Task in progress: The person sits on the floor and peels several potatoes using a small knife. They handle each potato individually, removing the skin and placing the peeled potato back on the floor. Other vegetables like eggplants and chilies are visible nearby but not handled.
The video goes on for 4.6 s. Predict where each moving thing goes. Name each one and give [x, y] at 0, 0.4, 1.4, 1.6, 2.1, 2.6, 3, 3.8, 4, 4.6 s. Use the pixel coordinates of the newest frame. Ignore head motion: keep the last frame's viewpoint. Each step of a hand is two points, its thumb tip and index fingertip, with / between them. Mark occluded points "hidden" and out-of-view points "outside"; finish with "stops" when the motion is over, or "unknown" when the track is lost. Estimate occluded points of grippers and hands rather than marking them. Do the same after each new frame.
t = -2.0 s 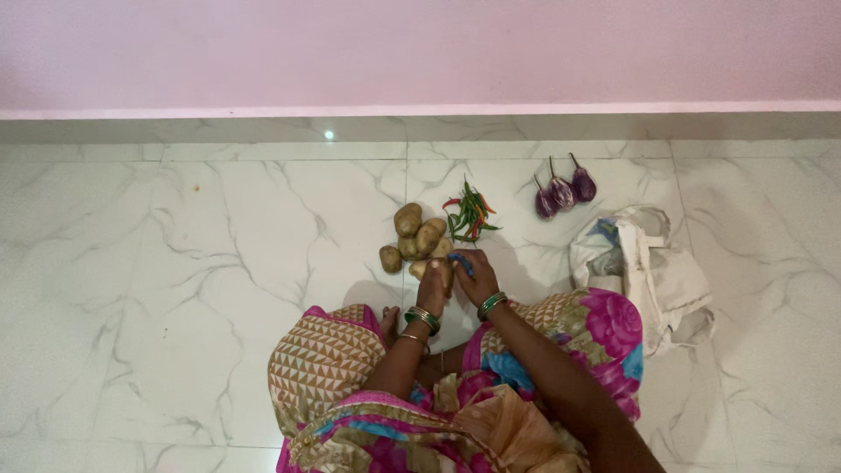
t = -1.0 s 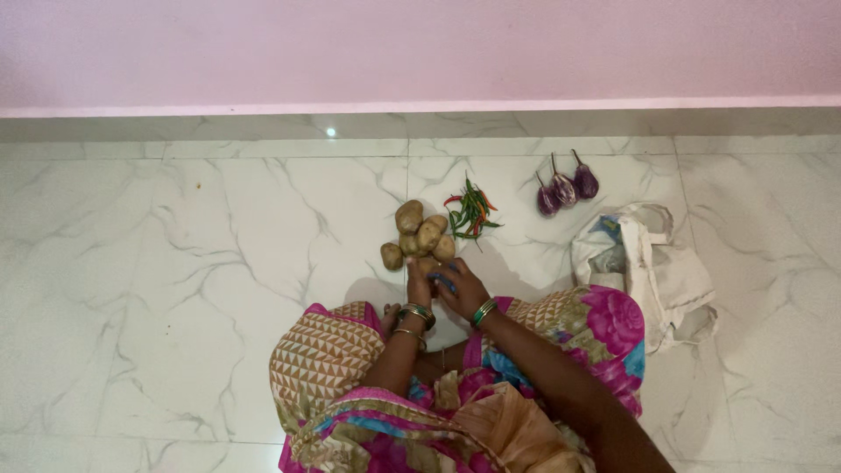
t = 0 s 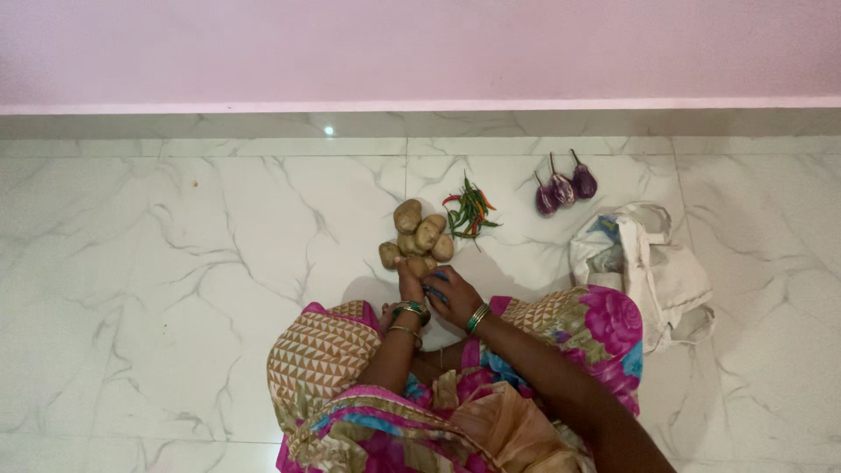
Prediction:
brown potato: [419, 267] [431, 271] [443, 271] [423, 266] [425, 266] [436, 271] [439, 269] [435, 272] [423, 266] [425, 264]
small blue peeling knife: [435, 289] [449, 273] [460, 261] [442, 279] [444, 275] [453, 266] [457, 262] [451, 267] [438, 285] [444, 276]
left hand: [396, 255]/[419, 254] [414, 257]/[435, 259] [430, 258]/[442, 258] [403, 256]/[424, 255] [406, 254]/[427, 254] [419, 253]/[439, 256] [428, 257]/[439, 260] [416, 258]/[440, 260] [403, 255]/[424, 256] [409, 254]/[426, 254]
right hand: [431, 296]/[425, 282] [444, 275]/[441, 261] [453, 261]/[452, 250] [437, 284]/[432, 272] [440, 277]/[435, 264] [450, 271]/[445, 255] [451, 264]/[450, 253] [446, 273]/[444, 259] [433, 291]/[429, 275] [440, 279]/[435, 266]

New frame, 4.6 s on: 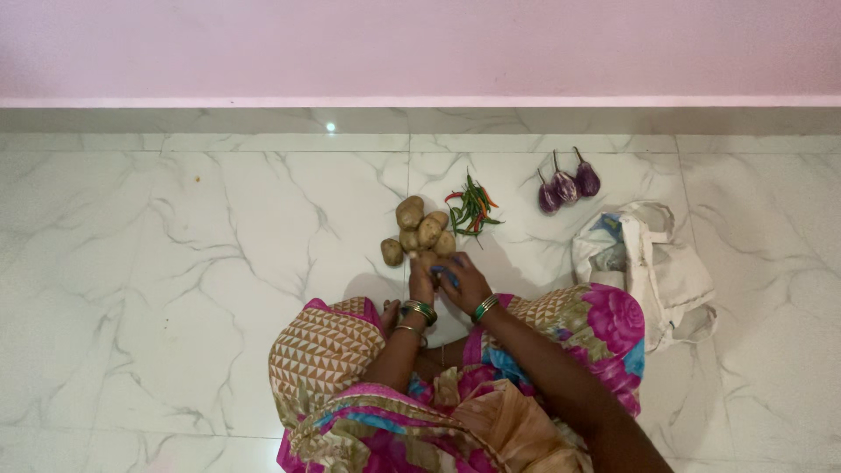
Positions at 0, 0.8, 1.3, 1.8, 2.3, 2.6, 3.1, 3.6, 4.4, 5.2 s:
brown potato: [428, 263] [448, 271] [449, 273] [442, 287] [451, 300] hidden hidden hidden [455, 314] [427, 292]
small blue peeling knife: [447, 275] [465, 259] [465, 259] [451, 280] [460, 294] [465, 301] [473, 313] [480, 309] [465, 295] [445, 313]
left hand: [412, 253]/[429, 252] [432, 255]/[451, 258] [440, 259]/[452, 263] [428, 263]/[454, 281] [466, 287]/[459, 298] [456, 344]/[461, 332] [473, 331]/[461, 323] [488, 313]/[482, 326] [444, 287]/[454, 289] [418, 282]/[429, 279]
right hand: [444, 278]/[439, 265] [459, 259]/[458, 249] [459, 258]/[459, 249] [450, 286]/[445, 271] [460, 301]/[465, 292] [478, 326]/[479, 321] [472, 321]/[474, 312] [484, 323]/[480, 310] [459, 295]/[460, 286] [440, 319]/[436, 301]

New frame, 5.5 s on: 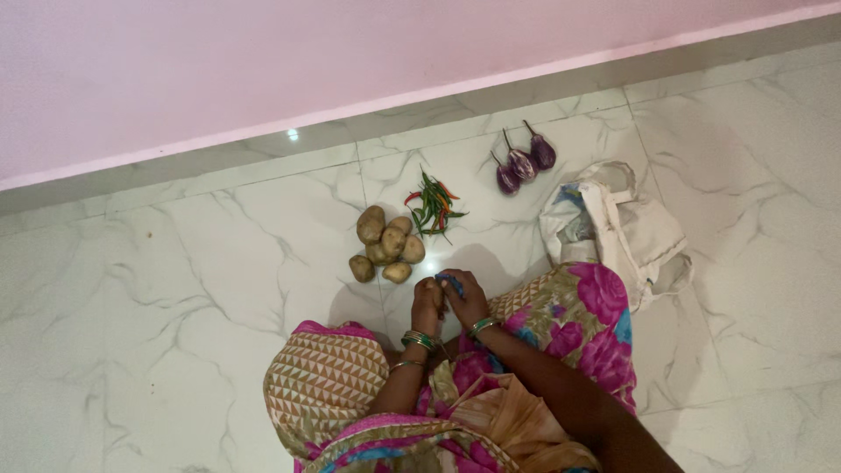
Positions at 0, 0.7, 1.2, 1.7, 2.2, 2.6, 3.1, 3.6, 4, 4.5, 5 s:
brown potato: [436, 294] [418, 289] [431, 299] [440, 297] [434, 295] [412, 292] [412, 299] [413, 297] [434, 299] [437, 301] [427, 297]
small blue peeling knife: [449, 281] [437, 298] [445, 292] [454, 283] [449, 285] [433, 307] [430, 315] [435, 311] [449, 290] [450, 292] [443, 294]
left hand: [425, 284]/[432, 281] [408, 279]/[419, 276] [421, 280]/[430, 289] [425, 285]/[442, 295] [418, 282]/[438, 284] [400, 282]/[417, 285] [390, 286]/[416, 288] [392, 284]/[417, 291] [423, 286]/[436, 298] [423, 288]/[442, 300] [419, 283]/[433, 293]
right hand: [443, 284]/[443, 274] [431, 300]/[427, 288] [439, 292]/[436, 283] [446, 284]/[446, 276] [443, 286]/[441, 279] [428, 310]/[424, 299] [425, 320]/[419, 308] [428, 314]/[422, 303] [439, 289]/[438, 283] [440, 290]/[438, 284] [437, 295]/[435, 287]

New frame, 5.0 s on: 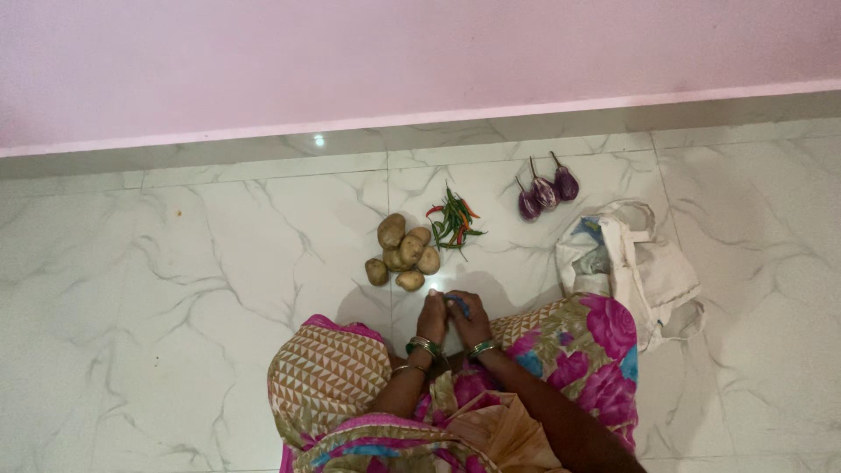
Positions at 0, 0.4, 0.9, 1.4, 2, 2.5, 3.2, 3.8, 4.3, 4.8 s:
small blue peeling knife: [457, 302] [440, 323] [451, 311] [466, 299] [464, 301] [454, 308] [467, 298] [465, 299] [455, 303] [463, 297]
left hand: [435, 289]/[446, 301] [405, 289]/[431, 293] [424, 284]/[441, 296] [445, 293]/[451, 305] [441, 291]/[451, 305] [428, 285]/[443, 293] [445, 292]/[454, 307] [446, 291]/[449, 296] [435, 289]/[440, 293] [441, 290]/[440, 290]
right hand: [451, 303]/[450, 295] [434, 327]/[430, 314] [447, 315]/[445, 304] [456, 297]/[453, 292] [455, 298]/[453, 294] [447, 310]/[447, 302] [459, 297]/[458, 292] [456, 296]/[454, 293] [448, 305]/[447, 297] [466, 286]/[463, 283]

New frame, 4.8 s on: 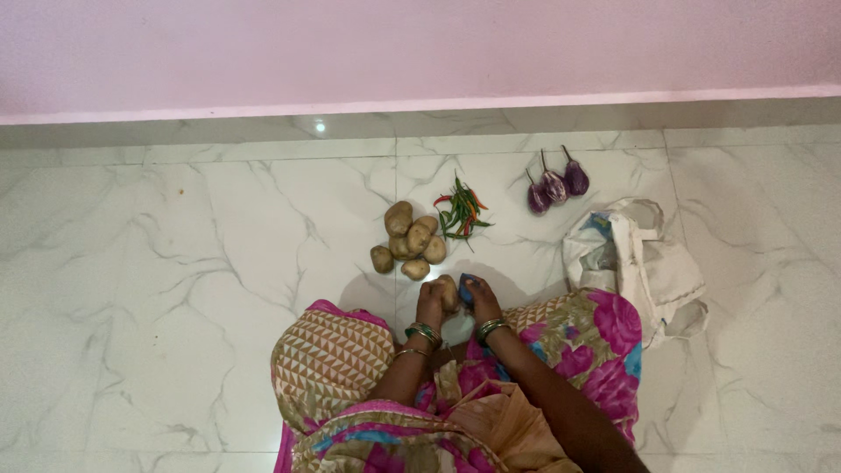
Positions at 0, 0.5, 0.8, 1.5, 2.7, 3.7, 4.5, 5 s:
brown potato: [447, 290] [439, 294] [454, 304] [429, 290] [433, 291] [442, 295] [440, 294] [431, 291]
small blue peeling knife: [465, 289] [454, 297] [467, 287] [454, 299] [453, 308] [460, 297] [458, 297] [452, 306]
left hand: [443, 282]/[442, 281] [439, 278]/[439, 289] [450, 283]/[458, 301] [426, 274]/[436, 288] [429, 278]/[438, 281] [437, 281]/[448, 287] [439, 279]/[445, 285] [429, 277]/[436, 282]
right hand: [468, 278]/[465, 275] [455, 290]/[450, 285] [466, 278]/[463, 276] [446, 303]/[447, 293] [445, 310]/[443, 299] [452, 296]/[455, 287] [449, 296]/[449, 288] [443, 306]/[442, 296]

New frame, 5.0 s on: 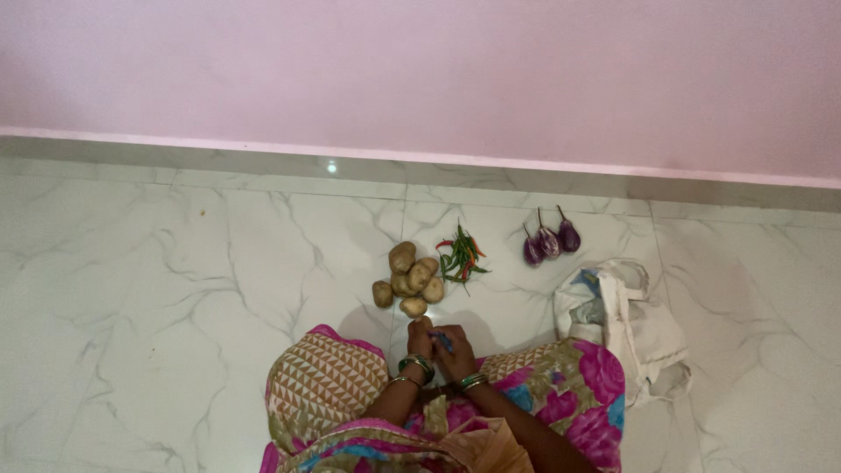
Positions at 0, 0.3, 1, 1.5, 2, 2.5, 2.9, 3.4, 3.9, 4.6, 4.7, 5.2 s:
brown potato: [423, 325] [445, 334] [436, 331] [443, 330] [447, 334] [442, 331] [415, 323] [436, 328] [448, 331] [434, 325] [419, 322] [436, 328]
small blue peeling knife: [443, 340] [460, 323] [452, 328] [460, 322] [464, 323] [459, 324] [437, 347] [452, 326] [462, 324] [451, 324] [441, 335] [454, 325]
left hand: [422, 310]/[429, 316] [444, 316]/[445, 323] [436, 310]/[441, 322] [445, 315]/[442, 316] [446, 317]/[448, 327] [444, 316]/[443, 320] [416, 306]/[419, 308] [435, 310]/[438, 314] [450, 320]/[447, 321] [432, 310]/[433, 313] [418, 307]/[422, 310] [435, 308]/[437, 313]
right hand: [434, 339]/[433, 330] [453, 317]/[452, 313] [445, 324]/[448, 316] [451, 314]/[451, 310] [454, 314]/[454, 309] [450, 317]/[452, 311] [431, 348]/[429, 332] [446, 326]/[449, 317] [457, 317]/[457, 312] [443, 324]/[443, 314] [431, 338]/[432, 323] [446, 326]/[448, 314]

